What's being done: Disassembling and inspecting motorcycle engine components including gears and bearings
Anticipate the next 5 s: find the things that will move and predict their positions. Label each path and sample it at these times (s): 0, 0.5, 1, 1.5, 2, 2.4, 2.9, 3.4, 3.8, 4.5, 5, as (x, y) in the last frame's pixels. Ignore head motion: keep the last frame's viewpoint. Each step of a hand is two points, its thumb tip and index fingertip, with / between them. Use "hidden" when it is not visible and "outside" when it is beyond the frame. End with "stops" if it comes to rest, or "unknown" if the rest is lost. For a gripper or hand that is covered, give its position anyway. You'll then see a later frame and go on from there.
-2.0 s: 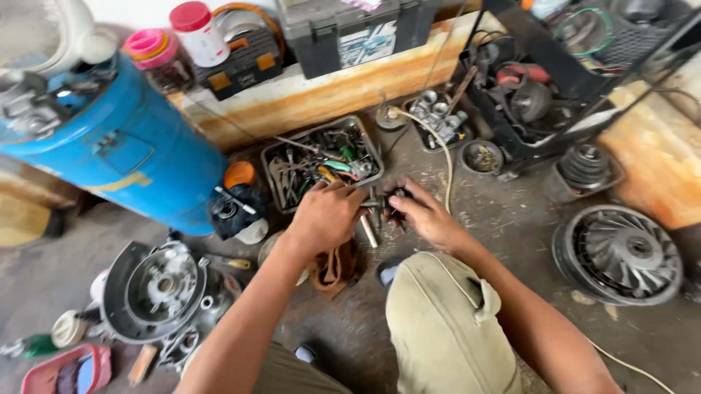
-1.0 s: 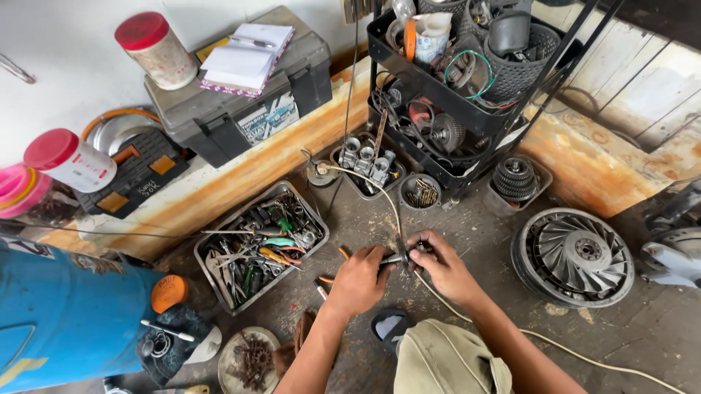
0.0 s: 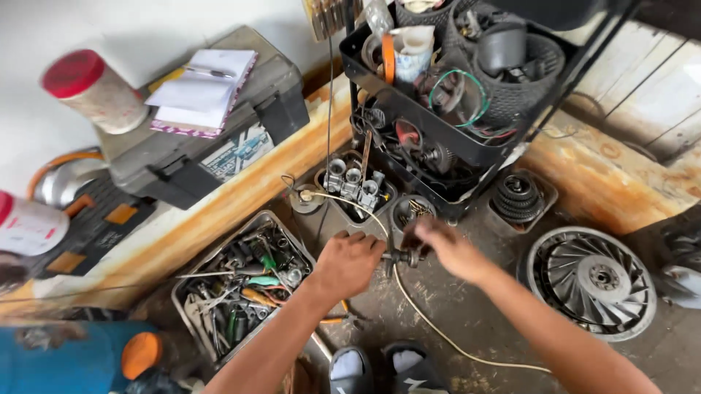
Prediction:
silver sector gear with shaft: (394, 257) (377, 193) (368, 193) (340, 226) (352, 264) (350, 252) (354, 244) (362, 265) (376, 269) (354, 320) (352, 359)
rusty brown sector gear with shaft: hidden hidden hidden (416, 157) (450, 179) (448, 188) (455, 191) (453, 253) (446, 254) (437, 275) (445, 338)
left hand: (370, 255)/(376, 248) (367, 200)/(364, 193) (362, 202)/(357, 191) (339, 235)/(336, 222) (350, 274)/(351, 261) (354, 261)/(352, 249) (356, 247)/(353, 241) (359, 250)/(367, 257) (384, 263)/(390, 263) (359, 299)/(367, 302) (350, 335)/(368, 342)
right hand: (417, 227)/(404, 231) (416, 152)/(423, 150) (421, 151)/(430, 148) (426, 166)/(435, 163) (440, 192)/(452, 194) (453, 174)/(467, 184) (470, 189)/(477, 187) (465, 254)/(455, 237) (446, 256)/(444, 248) (468, 272)/(454, 248) (502, 314)/(498, 299)

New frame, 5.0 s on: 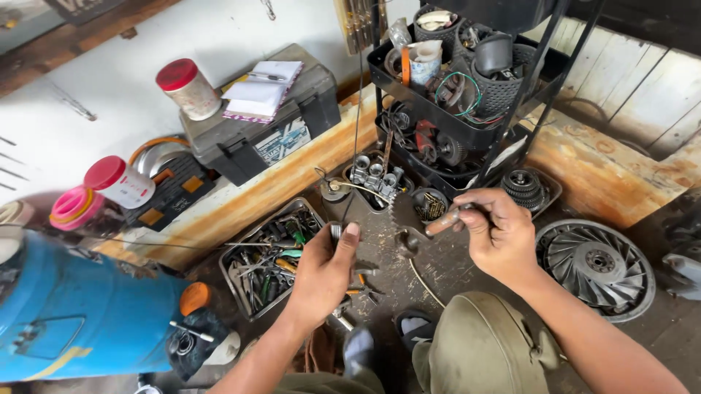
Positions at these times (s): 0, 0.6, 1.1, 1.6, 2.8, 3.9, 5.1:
silver sector gear with shaft: (348, 250) (341, 246) (337, 232) (337, 234) (323, 233) (318, 230) (344, 232)
rusty brown sector gear with shaft: (416, 228) (389, 214) (360, 214) (358, 215) (406, 209) (392, 224) (402, 216)
left hand: (347, 229)/(362, 241) (362, 237)/(367, 231) (332, 222)/(339, 219) (329, 224)/(337, 217) (300, 243)/(323, 252) (315, 253)/(323, 256) (359, 244)/(315, 209)
right hand: (457, 206)/(456, 198) (414, 254)/(426, 230) (362, 265)/(388, 207) (355, 274)/(376, 206) (403, 209)/(400, 207) (402, 242)/(394, 222) (403, 218)/(400, 206)

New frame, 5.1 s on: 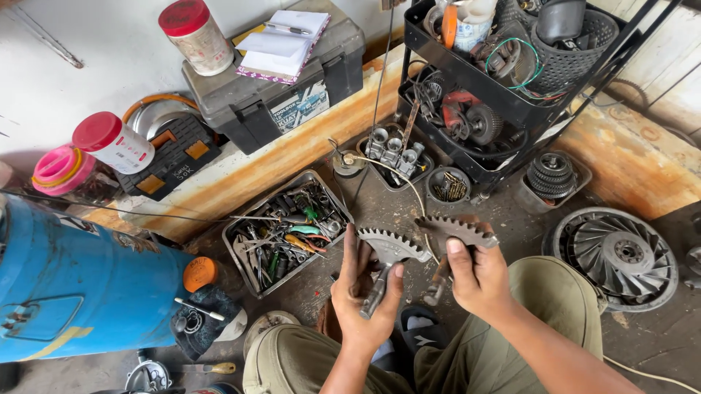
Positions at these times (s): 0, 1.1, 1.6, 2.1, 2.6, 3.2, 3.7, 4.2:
rusty brown sector gear with shaft: (451, 241) (445, 251) (447, 250) (444, 249) (442, 250) (442, 250) (437, 260) (440, 238)
left hand: (402, 273)/(350, 228) (409, 278)/(361, 230) (410, 281)/(365, 230) (408, 280)/(364, 232) (406, 281)/(362, 232) (409, 281)/(365, 232) (404, 283)/(365, 232) (400, 278)/(359, 234)
right hand: (453, 244)/(449, 228) (440, 257)/(434, 239) (436, 257)/(431, 238) (432, 257)/(424, 237) (430, 257)/(426, 239) (430, 258)/(432, 242) (422, 266)/(436, 256) (439, 241)/(426, 240)

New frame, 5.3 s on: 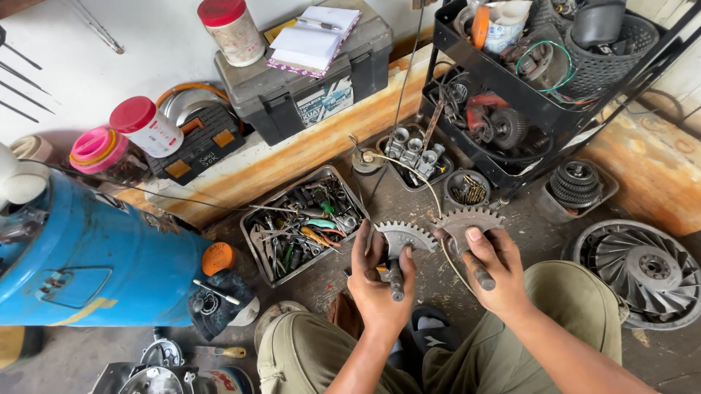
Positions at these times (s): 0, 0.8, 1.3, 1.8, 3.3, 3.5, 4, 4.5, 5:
silver sector gear with shaft: (399, 245) (408, 247) (401, 247) (399, 245) (398, 243) (401, 242) (406, 239) (419, 232) (398, 231)
rusty brown sector gear with shaft: (466, 232) (469, 226) (464, 239) (460, 233) (464, 223) (459, 225) (456, 229) (465, 217) (459, 207)
left hand: (407, 256)/(364, 227) (424, 262)/(373, 230) (417, 262)/(370, 228) (415, 260)/(369, 227) (411, 255)/(371, 226) (414, 249)/(370, 227) (422, 249)/(376, 219) (434, 263)/(388, 214) (414, 260)/(368, 217)
right hand: (475, 236)/(461, 230) (478, 231)/(471, 243) (481, 243)/(474, 252) (478, 235)/(471, 242) (482, 223)/(467, 223) (479, 229)/(473, 245) (473, 232)/(474, 248) (476, 216)/(482, 232) (472, 205)/(484, 235)

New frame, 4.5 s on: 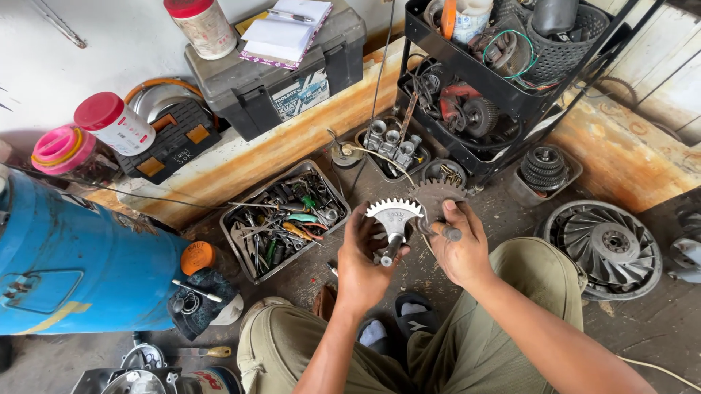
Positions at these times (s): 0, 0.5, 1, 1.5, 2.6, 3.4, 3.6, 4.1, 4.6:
silver sector gear with shaft: (393, 222) (373, 222) (365, 217) stops
rusty brown sector gear with shaft: (436, 206) (431, 197) (416, 202) (417, 205) (411, 203) (405, 209) stops
left hand: (408, 252)/(363, 206) (389, 250)/(344, 209) (380, 245)/(335, 205) stops
right hand: (447, 205)/(452, 220) (443, 194)/(454, 223) (426, 197)/(435, 227) (427, 199)/(435, 226) (422, 196)/(412, 208) (415, 189)/(408, 213) (412, 187)/(406, 210) stops

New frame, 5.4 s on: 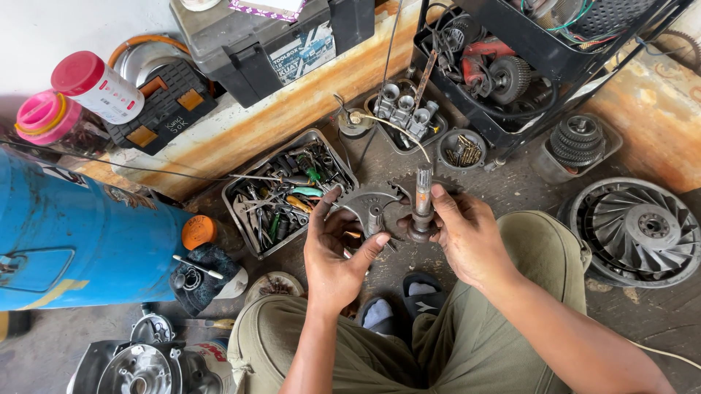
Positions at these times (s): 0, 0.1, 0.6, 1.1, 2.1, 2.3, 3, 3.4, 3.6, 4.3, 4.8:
silver sector gear with shaft: (370, 209) (370, 209) (368, 210) (364, 212) (363, 211) (363, 211) (362, 211) (370, 214) (369, 215) (365, 214) (366, 225)
rusty brown sector gear with shaft: (422, 202) (421, 203) (413, 206) (408, 207) (407, 207) (408, 206) (419, 201) (429, 201) stops
left hand: (389, 242)/(339, 196) (389, 242)/(338, 195) (387, 242)/(336, 196) (382, 243)/(332, 197) (381, 242)/(332, 199) (382, 242)/(333, 198) (384, 248)/(328, 192) (387, 252)/(334, 195) (386, 252)/(333, 195) (369, 246)/(333, 197) (355, 235)/(351, 209)
right hand: (428, 177)/(421, 207) (428, 177)/(422, 208) (423, 181)/(412, 206) (419, 185)/(407, 208) (419, 184)/(408, 207) (419, 183)/(407, 206) (434, 182)/(419, 193) (437, 185)/(428, 198) stops

